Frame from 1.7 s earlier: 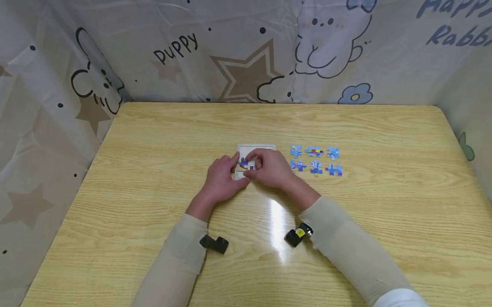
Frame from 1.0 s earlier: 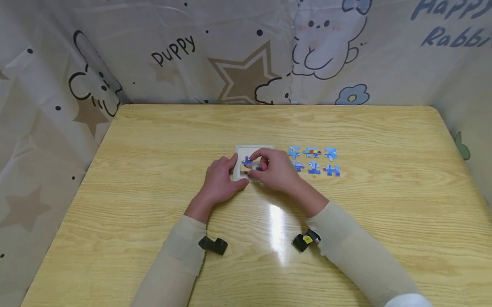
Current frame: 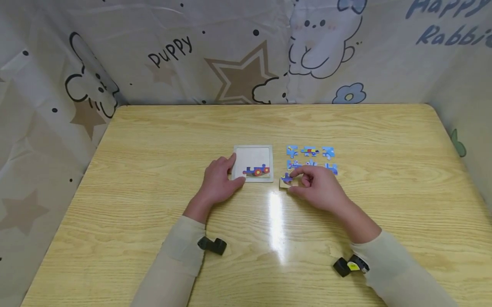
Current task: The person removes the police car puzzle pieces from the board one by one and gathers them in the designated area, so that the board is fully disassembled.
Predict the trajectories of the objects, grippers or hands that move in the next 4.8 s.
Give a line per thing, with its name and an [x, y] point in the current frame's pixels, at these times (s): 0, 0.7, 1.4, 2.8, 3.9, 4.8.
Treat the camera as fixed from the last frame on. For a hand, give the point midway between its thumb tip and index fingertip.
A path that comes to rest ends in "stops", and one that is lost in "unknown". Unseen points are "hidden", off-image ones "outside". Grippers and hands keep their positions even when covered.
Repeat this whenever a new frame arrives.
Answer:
right hand: [287, 183] [295, 187] [274, 173] [256, 172] stops

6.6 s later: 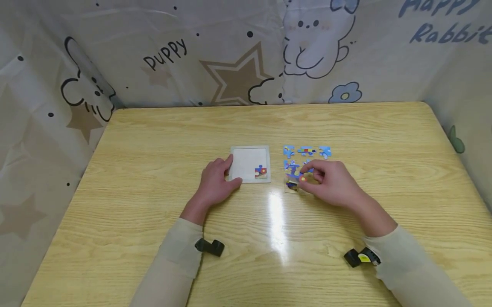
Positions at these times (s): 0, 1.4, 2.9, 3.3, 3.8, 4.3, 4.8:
wide blue puzzle piece with orange light: [297, 177] [309, 185] hidden hidden hidden hidden hidden
right hand: [297, 179] [308, 185] [261, 170] [261, 177] [259, 170] stops

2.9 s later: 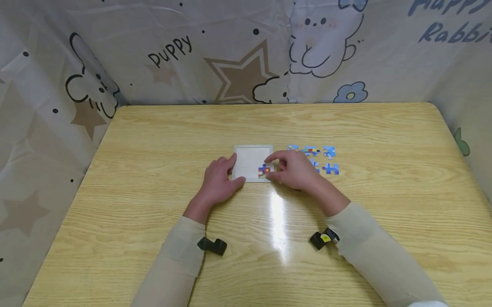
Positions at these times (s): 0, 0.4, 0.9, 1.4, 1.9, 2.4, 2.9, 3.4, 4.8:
blue corner puzzle piece with orange light: [264, 171] [264, 171] [261, 168] [261, 168] [261, 167] [265, 168] [289, 170] [313, 175] [334, 186]
right hand: [265, 169] [265, 177] [263, 169] [264, 171] [264, 169] [269, 170] [291, 173] [315, 180] [334, 188]

